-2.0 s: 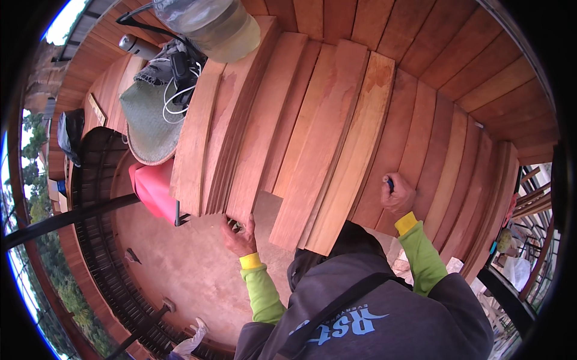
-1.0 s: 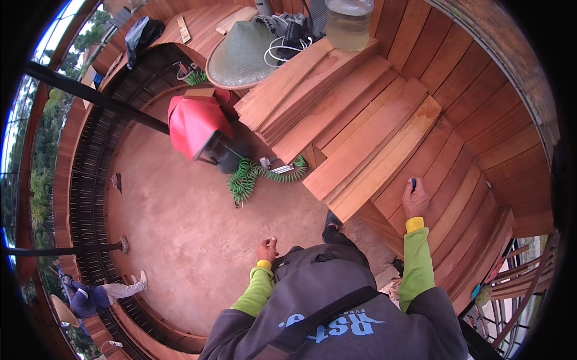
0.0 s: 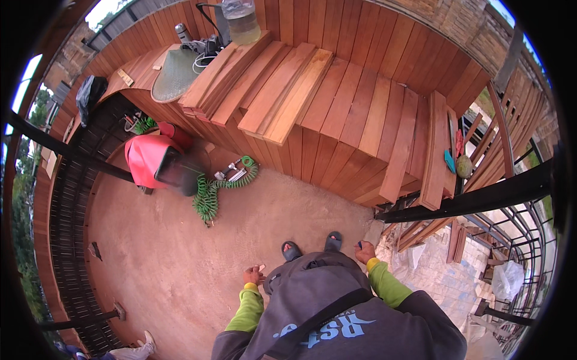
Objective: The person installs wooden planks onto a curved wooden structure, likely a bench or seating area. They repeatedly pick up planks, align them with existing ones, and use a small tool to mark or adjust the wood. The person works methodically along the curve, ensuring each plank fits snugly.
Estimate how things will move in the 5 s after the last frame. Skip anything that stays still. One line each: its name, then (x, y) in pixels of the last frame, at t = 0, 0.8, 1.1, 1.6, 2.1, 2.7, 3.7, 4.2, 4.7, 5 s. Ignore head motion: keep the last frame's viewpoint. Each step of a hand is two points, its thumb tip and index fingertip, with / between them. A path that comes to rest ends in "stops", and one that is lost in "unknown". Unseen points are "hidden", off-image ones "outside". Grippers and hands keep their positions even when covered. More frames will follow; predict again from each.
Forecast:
reddish wooden plank: (437, 149) (437, 149) (437, 149) (437, 149) (437, 152) (437, 148) (425, 112) (360, 127) (339, 111) (334, 123)
small blue marker pen: (359, 245) (395, 233) (398, 236) (409, 244) hidden hidden hidden hidden hidden hidden
left hand: (258, 264)/(259, 267) (339, 200)/(333, 198) (337, 200)/(333, 196) (306, 222)/(303, 218) (300, 195)/(297, 193) (305, 200)/(301, 199) (302, 215)/(297, 214) (365, 152)/(367, 160) (342, 104)/(354, 110) (338, 128)/(344, 123)
right hand: (357, 246)/(356, 246) (393, 231)/(390, 229) (395, 234)/(395, 228) (407, 239)/(407, 233) (429, 202)/(446, 203) (425, 193)/(441, 197) (427, 177)/(426, 172) (377, 200)/(365, 192) (348, 213)/(368, 192) (345, 206)/(361, 190)

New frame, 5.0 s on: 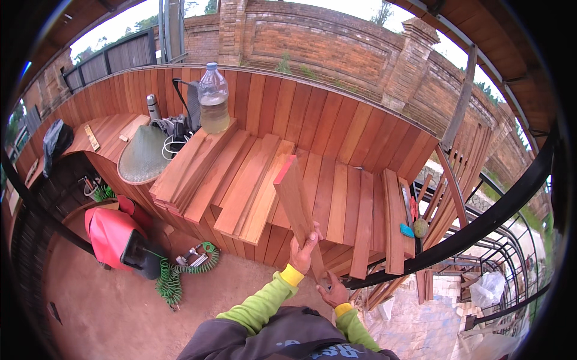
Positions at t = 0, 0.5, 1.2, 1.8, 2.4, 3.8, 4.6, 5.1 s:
reddish wooden plank: (300, 216) (280, 210) (298, 217) (343, 212) stops
small blue marker pen: hidden hidden (343, 284) (345, 262) (340, 259) hidden hidden hidden
left hand: (315, 233)/(317, 225) (273, 202)/(298, 203) (278, 186)/(301, 195) (331, 230)/(333, 234) (325, 256)/(325, 259) (301, 301)/(293, 304) (301, 340)/(304, 337) (299, 332)/(305, 332)
right hand: (318, 287)/(330, 271) (340, 273)/(340, 271) (334, 276)/(334, 283) (342, 253)/(336, 261) (338, 251)/(332, 258) (339, 300)/(337, 304) (306, 315)/(307, 318) (296, 343)/(291, 342)

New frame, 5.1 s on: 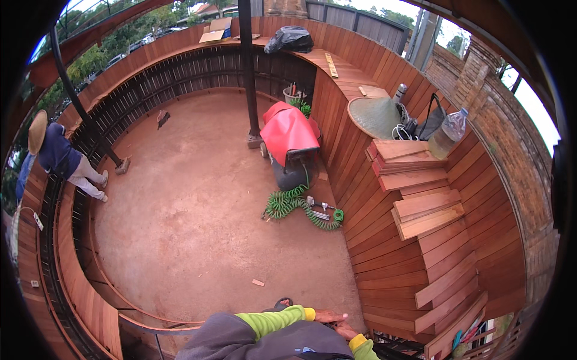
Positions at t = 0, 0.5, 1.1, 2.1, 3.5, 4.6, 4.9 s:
left hand: (346, 317)/(339, 324) (338, 317)/(334, 326) (329, 320)/(317, 327) (314, 319)/(303, 321) (406, 286)/(396, 291) (409, 293)/(400, 296) (416, 292)/(407, 297)
right hand: (325, 323)/(321, 319) (313, 327)/(311, 321) (302, 327)/(300, 321) (348, 334)/(341, 334) (407, 331)/(401, 328) (417, 327)/(410, 324) (417, 328)/(411, 325)

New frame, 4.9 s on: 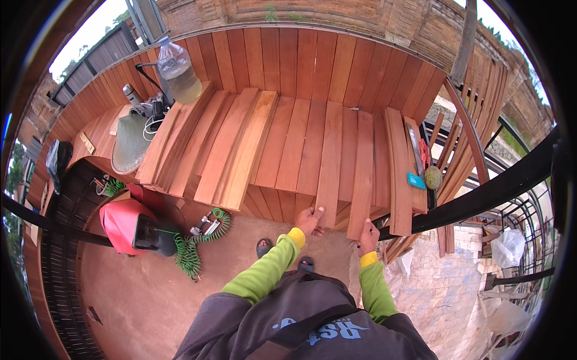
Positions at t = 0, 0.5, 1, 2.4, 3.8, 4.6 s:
reddish wooden plank: (330, 163) (330, 163) (327, 163) (326, 162) (323, 173) (324, 160)
reddish wooden plank: (363, 174) (363, 172) (363, 175) (364, 175) (331, 169) (330, 154)
small blue marker pen: hidden (368, 229) (362, 228) (366, 230) (331, 226) (329, 214)
left hand: (321, 207)/(321, 216) (320, 204)/(322, 208) (314, 203)/(316, 207) (303, 222)/(292, 210) (313, 179)/(317, 187) (312, 167)/(312, 174)
right hand: (367, 217)/(361, 220) (366, 218)/(358, 225) (360, 219)/(353, 226) (365, 217)/(356, 224) (329, 218)/(322, 228) (328, 204)/(322, 213)

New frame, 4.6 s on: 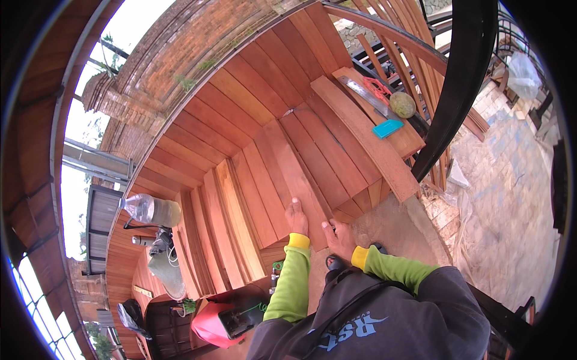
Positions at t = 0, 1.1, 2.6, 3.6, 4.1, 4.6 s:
small blue marker pen: (333, 228) (347, 235) hidden (357, 218) (346, 215) (337, 210)
left hand: (294, 198)/(302, 199) (303, 196)/(309, 197) (330, 243)/(317, 231) (325, 242)/(318, 245) (320, 236)/(315, 238) (321, 230)/(314, 232)
right hand: (323, 222)/(329, 230) (339, 243)/(338, 217) (336, 242)/(337, 222) (345, 214)/(341, 221) (326, 206)/(326, 213) (316, 199)/(319, 208)

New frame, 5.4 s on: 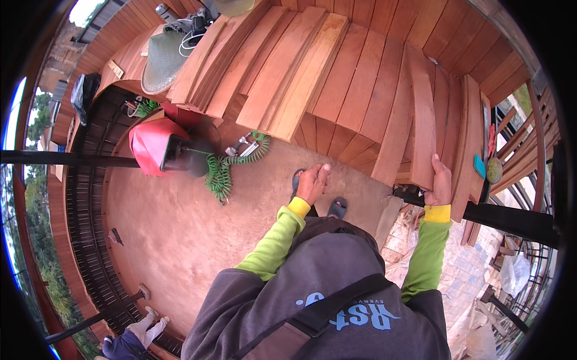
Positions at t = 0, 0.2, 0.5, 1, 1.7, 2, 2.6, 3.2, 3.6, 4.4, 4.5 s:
reddish wooden plank: (424, 117) (424, 117) (420, 116) (434, 131) (438, 143) (465, 147) (468, 154) (472, 143) stops
small blue marker pen: (432, 170) (434, 171) (436, 171) (434, 196) (437, 204) (469, 207) (456, 201) (437, 193) (335, 151) (329, 163) (328, 166)
left hand: (329, 166)/(328, 175) (318, 162)/(319, 171) (322, 163)/(323, 172) (322, 164)/(324, 172) (343, 169)/(342, 177) (341, 170)/(340, 178) (345, 173)/(344, 184) (303, 160)/(307, 168) (246, 137)/(247, 140) (284, 109)/(264, 97) (282, 109)/(263, 98)
right hand: (435, 153)/(426, 154) (433, 154)/(423, 158) (429, 154)/(419, 162) (433, 178)/(421, 185) (438, 190)/(426, 196) (469, 191)/(457, 194) (471, 194)/(470, 201) (435, 178)/(431, 175) (325, 138)/(323, 138) (324, 153)/(320, 156) (322, 156)/(318, 158)

